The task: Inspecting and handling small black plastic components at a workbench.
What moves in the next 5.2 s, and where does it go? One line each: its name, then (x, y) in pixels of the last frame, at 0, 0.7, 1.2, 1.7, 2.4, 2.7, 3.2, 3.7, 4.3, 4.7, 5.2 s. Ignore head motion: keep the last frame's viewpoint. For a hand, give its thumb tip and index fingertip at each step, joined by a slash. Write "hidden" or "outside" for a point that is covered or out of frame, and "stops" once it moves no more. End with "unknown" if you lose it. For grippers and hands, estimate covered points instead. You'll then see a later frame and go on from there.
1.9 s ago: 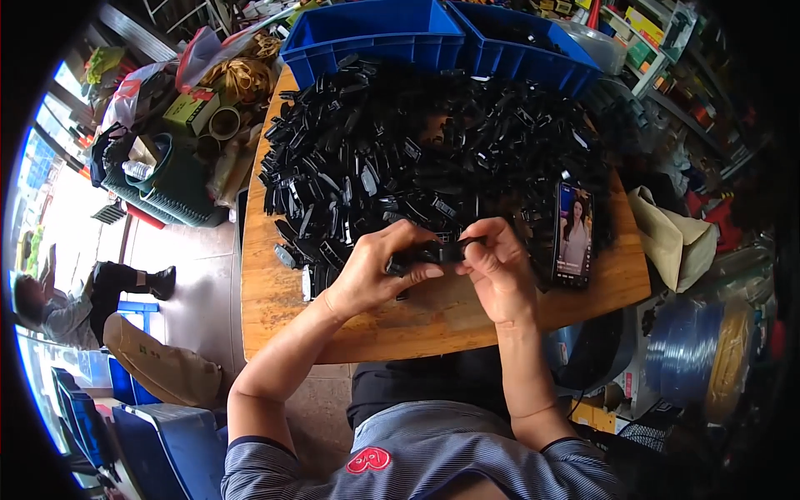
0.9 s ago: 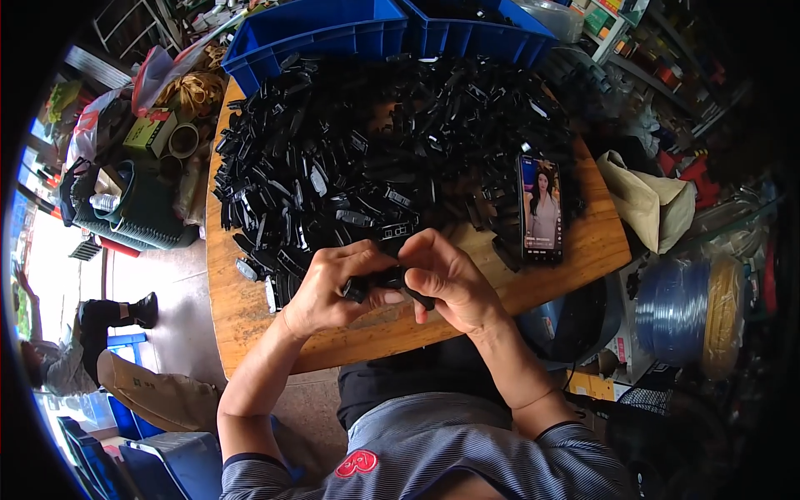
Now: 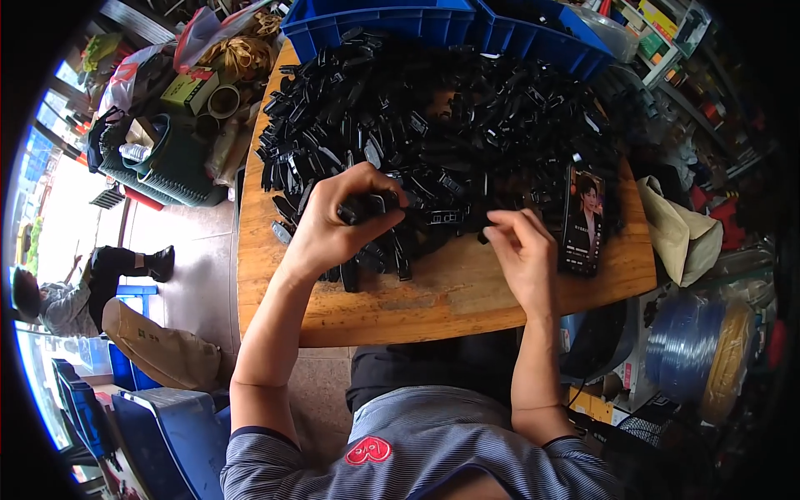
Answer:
stack of black plastic parts: (366, 207) (400, 222) (412, 233) (412, 240) (418, 228) (472, 74) hidden hidden hidden hidden hidden
stack of black plastic parts: hidden hidden hidden hidden hidden hidden hidden hidden (450, 237) (452, 253) (426, 206)
small black plastic lever: hidden (491, 245) (470, 240) (470, 262) hidden hidden hidden hidden hidden hidden hidden
left hand: (398, 217)/(396, 203) (428, 233)/(431, 199) (440, 251)/(445, 217) (439, 263)/(447, 229) (446, 248)/(441, 225) (499, 90)/(496, 88) (498, 111)/(507, 102) (442, 249)/(432, 242) (448, 256)/(449, 211) (452, 273)/(457, 234) (429, 220)/(435, 200)
right hand: (489, 229)/(494, 211) (486, 254)/(500, 240) (489, 240)/(478, 229) (479, 247)/(482, 245) (470, 225)/(485, 205) (505, 227)/(512, 218) (522, 208)/(536, 175) (468, 272)/(467, 254) (489, 241)/(473, 223) (484, 255)/(471, 234) (443, 226)/(448, 201)

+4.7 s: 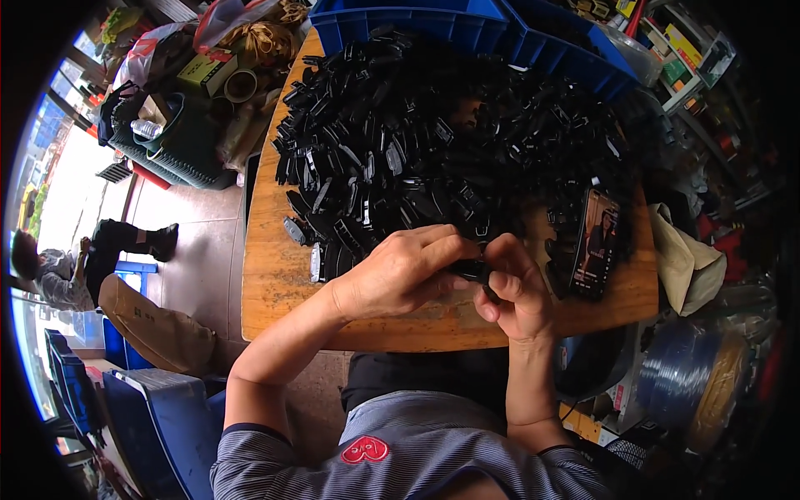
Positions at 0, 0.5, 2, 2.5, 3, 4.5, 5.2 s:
stack of black plastic parts: (466, 269) (447, 220) (445, 244) (443, 249) (443, 246) (424, 212) (425, 204)
small black plastic lever: hidden hidden (484, 236) (483, 269) hidden hidden hidden
left hand: (464, 289)/(474, 250) (450, 236)/(455, 214) (459, 256)/(470, 219) (460, 265)/(466, 227) (466, 269)/(472, 225) (446, 227)/(449, 205) (453, 224)/(454, 197)
right hand: (499, 274)/(487, 251) (461, 241)/(468, 216) (491, 244)/(501, 237) (492, 251)/(495, 245) (487, 232)/(482, 213) (458, 243)/(479, 226) (468, 284)/(475, 267)

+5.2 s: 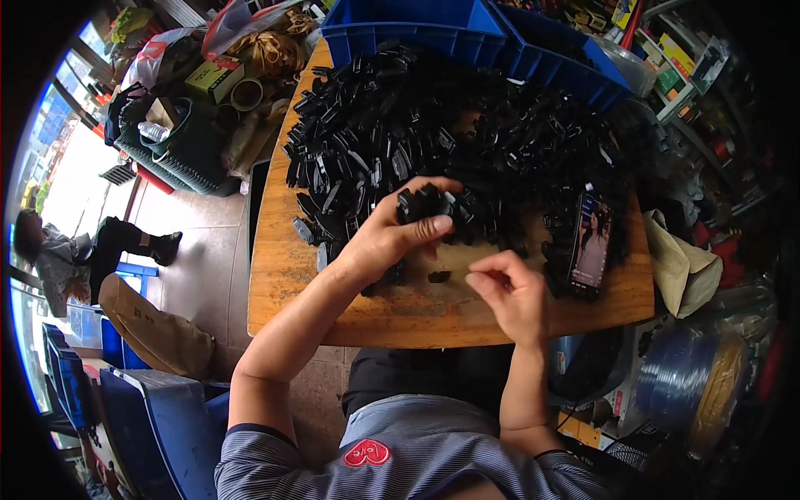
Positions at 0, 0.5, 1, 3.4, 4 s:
stack of black plastic parts: (428, 205) (405, 189) (440, 230) hidden hidden
small black plastic lever: (439, 276) (394, 298) (495, 248) hidden hidden
left hand: (454, 223)/(454, 198) (434, 204)/(432, 182) (455, 254)/(454, 222) (423, 231)/(423, 206) (443, 235)/(453, 226)
right hand: (467, 282)/(474, 266) (405, 308)/(400, 288) (507, 234)/(493, 222) (527, 235)/(529, 228) (443, 250)/(466, 241)

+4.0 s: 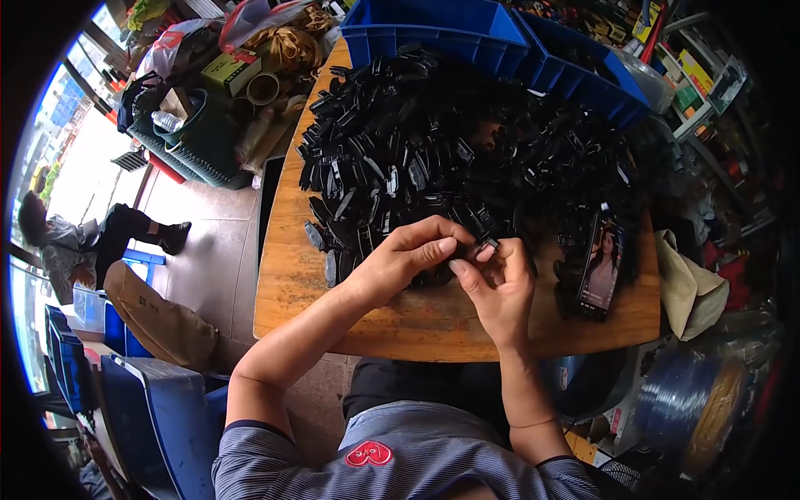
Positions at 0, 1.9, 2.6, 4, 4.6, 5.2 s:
stack of black plastic parts: (472, 251) (417, 284) (456, 293) (449, 276) (446, 293) (434, 274)
small black plastic lever: hidden hidden hidden hidden (520, 280) (491, 280)
left hand: (456, 251)/(466, 242) (413, 292)/(421, 270) (454, 292)/(463, 270) (470, 300)/(474, 269) (443, 297)/(460, 274) (463, 302)/(472, 271)
right hand: (455, 266)/(478, 258) (526, 263)/(537, 264) (521, 271)/(514, 255) (479, 267)/(484, 250) (515, 298)/(521, 277) (508, 285)/(512, 251)

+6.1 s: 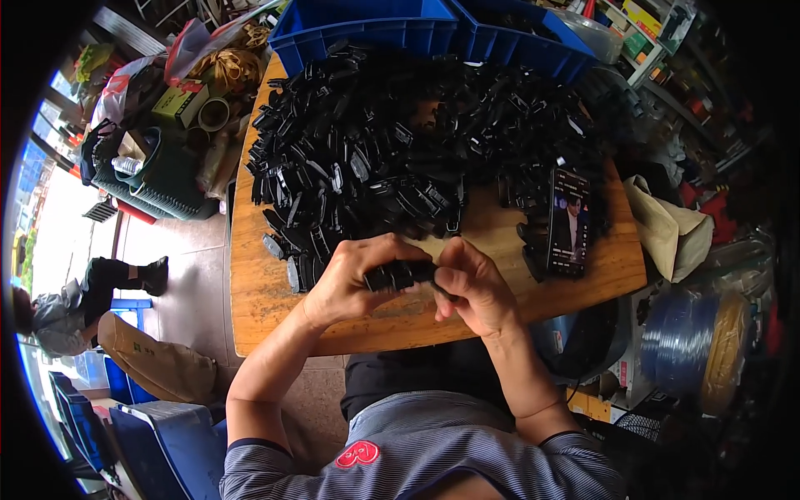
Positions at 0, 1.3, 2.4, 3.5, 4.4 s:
stack of black plastic parts: (398, 275) (373, 226) (388, 246) (395, 243) (529, 11)
left hand: (415, 289)/(420, 254) (402, 241)/(394, 206) (415, 268)/(413, 231) (424, 265)/(418, 236) (520, 16)/(513, 8)
right hand: (442, 270)/(449, 270) (458, 226)/(468, 208) (453, 239)/(438, 230) (431, 235)/(442, 235) (476, 217)/(479, 205)

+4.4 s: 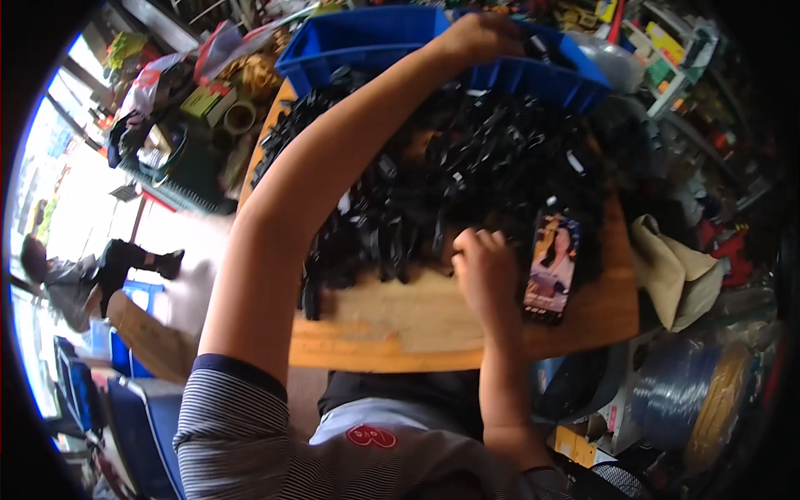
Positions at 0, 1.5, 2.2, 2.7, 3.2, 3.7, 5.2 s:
stack of black plastic parts: hidden (388, 291) (331, 232) (336, 263) (354, 283) (368, 289) (375, 289)
small black plastic lever: hidden hidden hidden (453, 266) (417, 273) (411, 275) hidden
left hand: (521, 51)/(517, 42) (384, 301)/(391, 277) (342, 248)/(349, 219) (350, 260)/(342, 254) (351, 287)/(353, 266) (379, 304)/(386, 269) (386, 313)/(401, 289)
right hand: (460, 256)/(463, 246) (413, 297)/(410, 281) (445, 269)/(448, 248) (453, 282)/(458, 267) (409, 291)/(420, 254) (417, 281)/(422, 271) (379, 302)/(403, 264)

